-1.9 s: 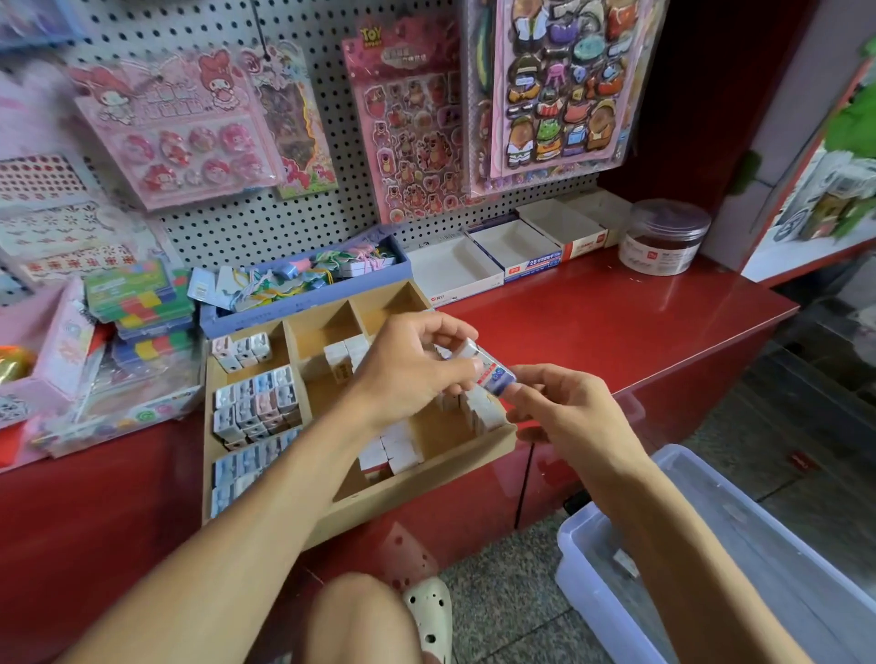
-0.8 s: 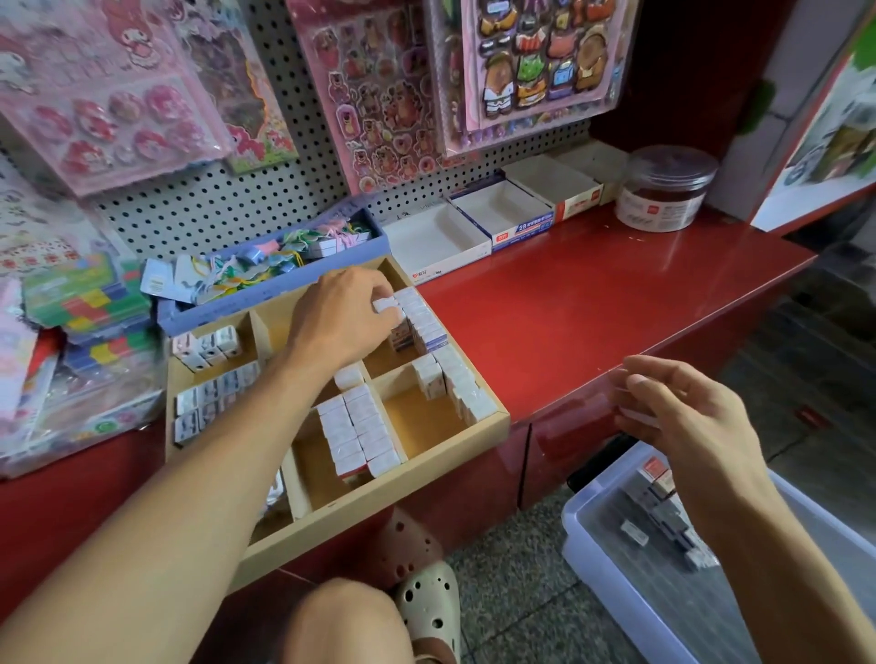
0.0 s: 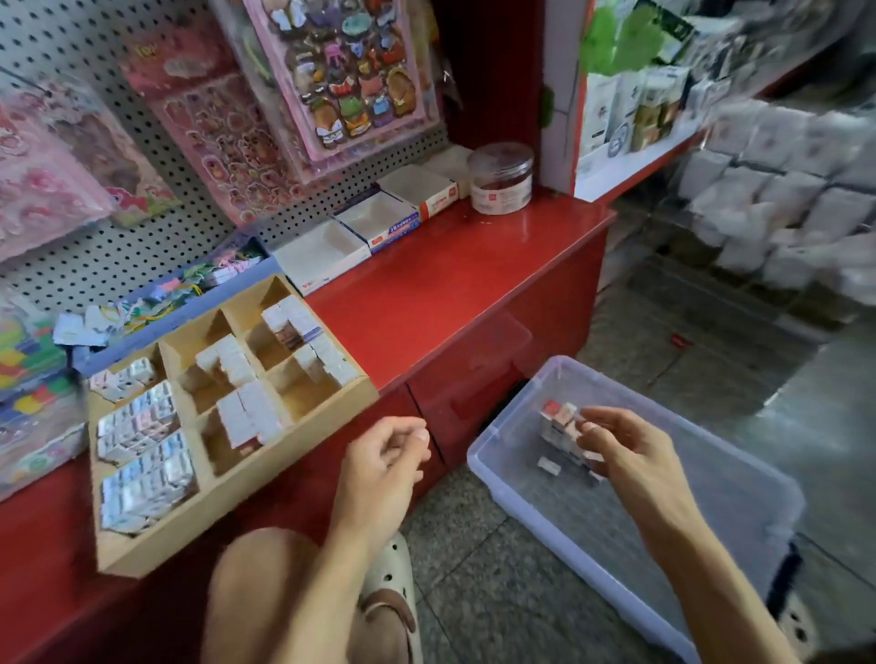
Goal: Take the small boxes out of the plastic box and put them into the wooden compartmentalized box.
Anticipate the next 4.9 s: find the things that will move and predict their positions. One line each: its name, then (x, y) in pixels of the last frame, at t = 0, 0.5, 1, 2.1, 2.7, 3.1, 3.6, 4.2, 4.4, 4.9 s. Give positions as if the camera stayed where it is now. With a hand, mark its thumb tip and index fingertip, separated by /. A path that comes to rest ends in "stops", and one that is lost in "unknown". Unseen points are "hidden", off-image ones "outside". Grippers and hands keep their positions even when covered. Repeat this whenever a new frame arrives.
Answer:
bunch of small eraser boxes: hidden (595, 445) (595, 445) (592, 443) (600, 446) (621, 461) (630, 441) (486, 456) (410, 445) (294, 383)
small beige eraser box: hidden hidden hidden hidden hidden (598, 450) (601, 428) (432, 439) (346, 436) (213, 373)
small red and white eraser box: hidden hidden hidden hidden hidden (605, 453) (609, 430) (460, 434) (383, 424) (270, 356)
left hand: (420, 432)/(430, 427) (553, 466)/(551, 464) (534, 457)/(522, 458) (535, 464)/(525, 462) (535, 463)/(525, 462) (539, 460)/(526, 456) (511, 436)/(511, 432) (445, 443)/(448, 422) (382, 432)/(388, 409) (269, 366)/(267, 362)
right hand: (583, 424)/(573, 414) (660, 490)/(654, 481) (613, 468)/(614, 472) (580, 433)/(578, 449) (590, 439)/(586, 451) (615, 465)/(611, 461) (627, 444)/(609, 433) (488, 459)/(466, 439) (396, 447)/(390, 432) (284, 385)/(276, 377)

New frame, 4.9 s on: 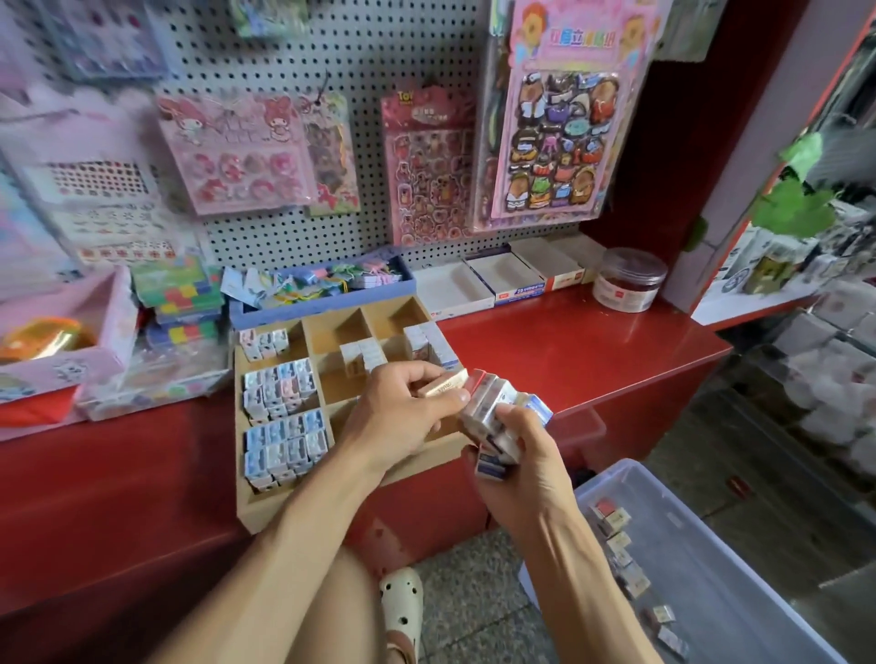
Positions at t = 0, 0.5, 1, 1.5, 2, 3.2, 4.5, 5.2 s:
bunch of small eraser boxes: (498, 415) (458, 355) (461, 368) (456, 381) (464, 376) (485, 396) (500, 415) (555, 447)
small beige eraser box: (442, 383) (360, 341) (352, 354) (348, 342) hidden hidden hidden hidden
small red and white eraser box: (476, 383) (440, 332) (442, 347) (435, 356) (427, 351) (380, 438) hidden hidden
small white eraser box: hidden hidden hidden hidden hidden (465, 376) (449, 376) (453, 389)
left hand: (463, 389)/(463, 385) (359, 344)/(350, 328) (351, 361)/(354, 348) (436, 360)/(437, 343) (420, 341)/(434, 332) (378, 436)/(383, 422) (447, 385)/(452, 366) (451, 395)/(457, 365)
right hand: (485, 413)/(472, 402) (449, 352)/(438, 341) (449, 369)/(441, 357) (439, 377)/(430, 365) (455, 374)/(453, 373) (476, 386)/(474, 384) (483, 395)/(477, 392) (543, 423)/(551, 434)

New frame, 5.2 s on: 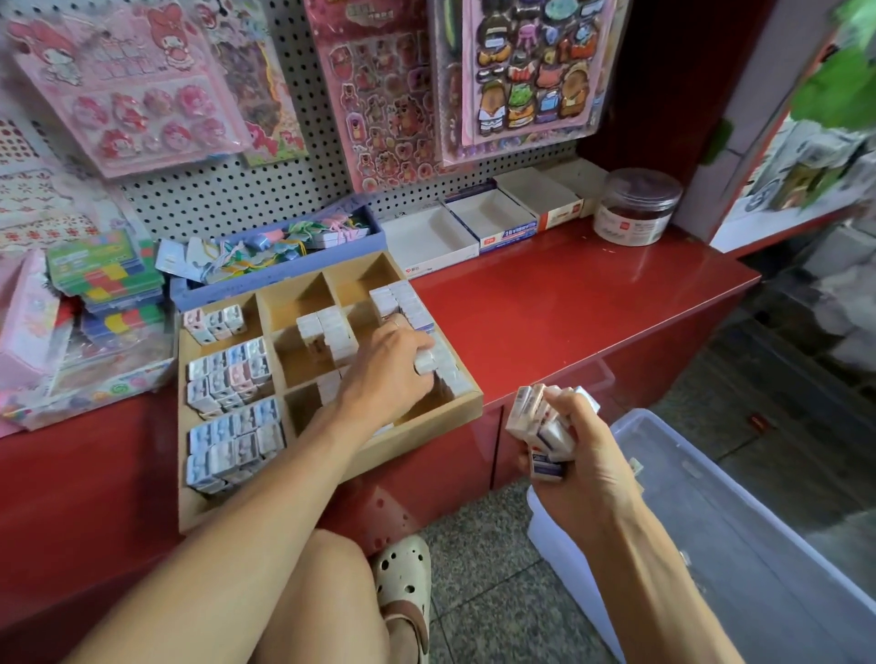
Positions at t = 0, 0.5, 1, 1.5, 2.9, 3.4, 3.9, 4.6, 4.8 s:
bunch of small eraser boxes: (547, 424) (533, 413) (490, 397) (502, 398) (490, 400) (438, 378) (445, 364) (427, 362) (439, 352)
small white eraser box: hidden (502, 397) (453, 383) (414, 358) (409, 357) hidden hidden hidden hidden
small beige eraser box: hidden hidden (470, 383) (479, 383) (459, 384) (328, 350) (310, 334) (286, 330) (286, 330)
small blue and white eraser box: hidden hidden hidden hidden hidden hidden (425, 362) (402, 351) (411, 341)
left hand: (427, 367)/(432, 331) (439, 355)/(439, 348) (461, 379)/(463, 378) (413, 364)/(426, 336) (474, 408)/(473, 382) (325, 348)/(319, 326) (313, 337)/(316, 326) (408, 351)/(399, 333) (412, 365)/(418, 329)
right hand: (533, 395)/(542, 408) (518, 386)/(516, 392) (463, 368)/(467, 375) (495, 351)/(493, 377) (495, 346)/(465, 365) (431, 329)/(415, 354) (446, 334)/(424, 348) (437, 335)/(411, 349) (440, 319)/(419, 333)

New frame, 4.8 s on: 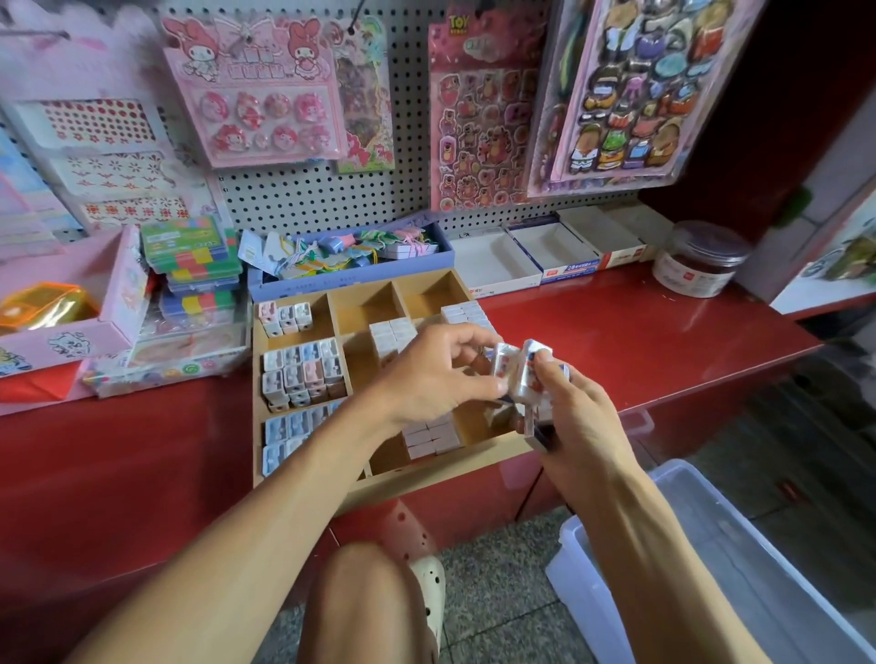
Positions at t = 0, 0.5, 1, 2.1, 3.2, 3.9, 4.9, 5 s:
bunch of small eraser boxes: (530, 379) (570, 378) (584, 386) (515, 387) (536, 398) (608, 407) (595, 397) (589, 397)
small blue and white eraser box: (502, 364) (468, 327) (469, 326) (458, 325) hidden hidden hidden hidden
small beige eraser box: hidden (551, 373) (566, 374) (366, 339) (388, 350) hidden hidden hidden
small blue and white eraser box: hidden (569, 357) (580, 372) (499, 365) (506, 373) (567, 409) (552, 400) (555, 396)
left hand: (503, 388)/(510, 354) (468, 328)/(472, 317) (464, 331)/(473, 315) (374, 347)/(375, 326) (506, 378)/(503, 368) (600, 435)/(576, 404) (555, 407)/(557, 380) (563, 405)/(558, 376)
right hand: (536, 347)/(511, 358) (564, 349)/(552, 361) (581, 360)/(563, 360) (496, 363)/(501, 372) (508, 375)/(510, 378) (581, 396)/(593, 366) (622, 403)/(605, 404) (617, 402)/(601, 398)

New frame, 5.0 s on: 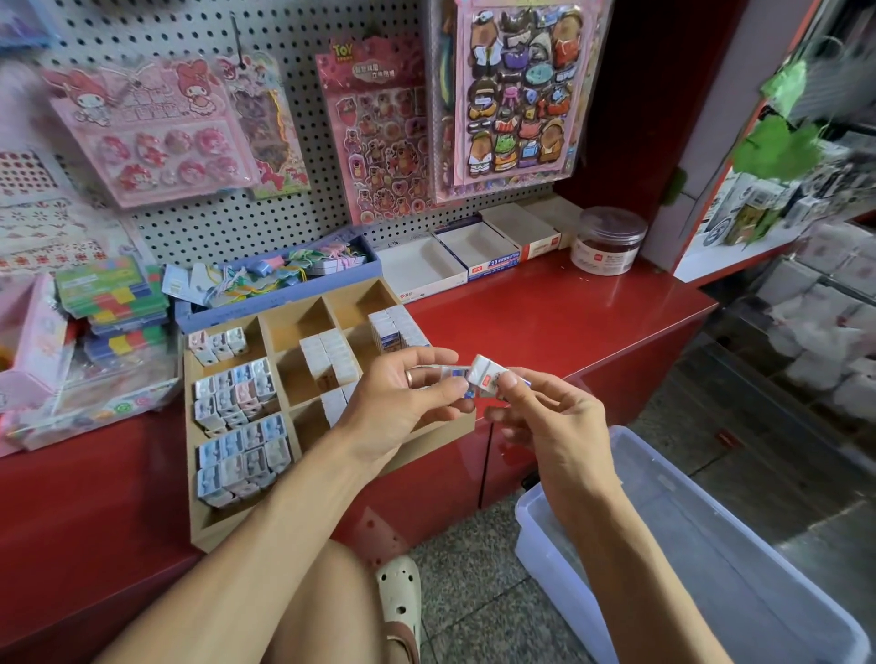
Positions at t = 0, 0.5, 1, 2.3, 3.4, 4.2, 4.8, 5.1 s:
bunch of small eraser boxes: (483, 376) (468, 380) (462, 367) (396, 341) hidden hidden hidden hidden
small blue and white eraser box: (458, 381) (460, 375) (459, 364) (396, 341) hidden hidden hidden hidden
left hand: (465, 387)/(461, 362) (459, 385)/(457, 357) (458, 366)/(448, 324) (400, 347)/(395, 324) (632, 534)/(646, 532) (611, 546)/(589, 543) (598, 537)/(585, 537) (598, 539)/(586, 537)
right hand: (503, 377)/(496, 376) (474, 390)/(478, 381) (484, 373)/(451, 366) (544, 363)/(544, 353) (839, 594)/(829, 587) (669, 578)/(666, 569) (613, 502)/(625, 533) (606, 505)/(611, 524)

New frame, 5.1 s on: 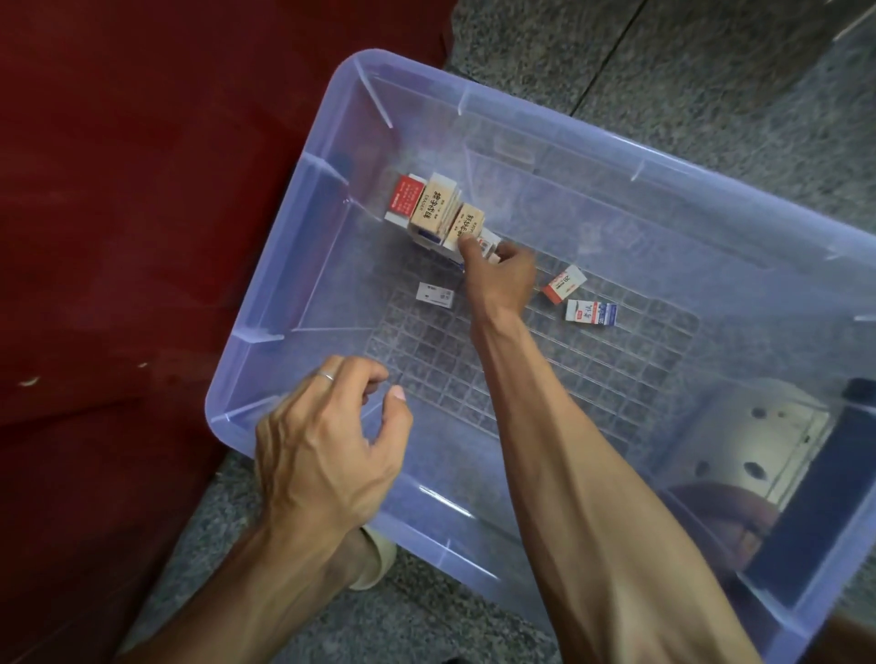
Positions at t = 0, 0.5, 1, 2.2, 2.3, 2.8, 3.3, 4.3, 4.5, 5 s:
bunch of beige and white eraser boxes: (474, 238) (459, 244) (458, 247) (564, 353) (569, 376) hidden hidden hidden hidden hidden
small beige eraser box: hidden hidden hidden (530, 393) (536, 421) hidden hidden hidden hidden hidden
left hand: (393, 385)/(382, 380) (395, 386)/(383, 381) (393, 385)/(384, 381) (390, 367)/(371, 340) (363, 385)/(345, 352) unknown
right hand: (458, 232)/(484, 249) (438, 234)/(451, 244) (436, 239)/(446, 246) (550, 323)/(528, 303) (556, 347)/(536, 315) unknown

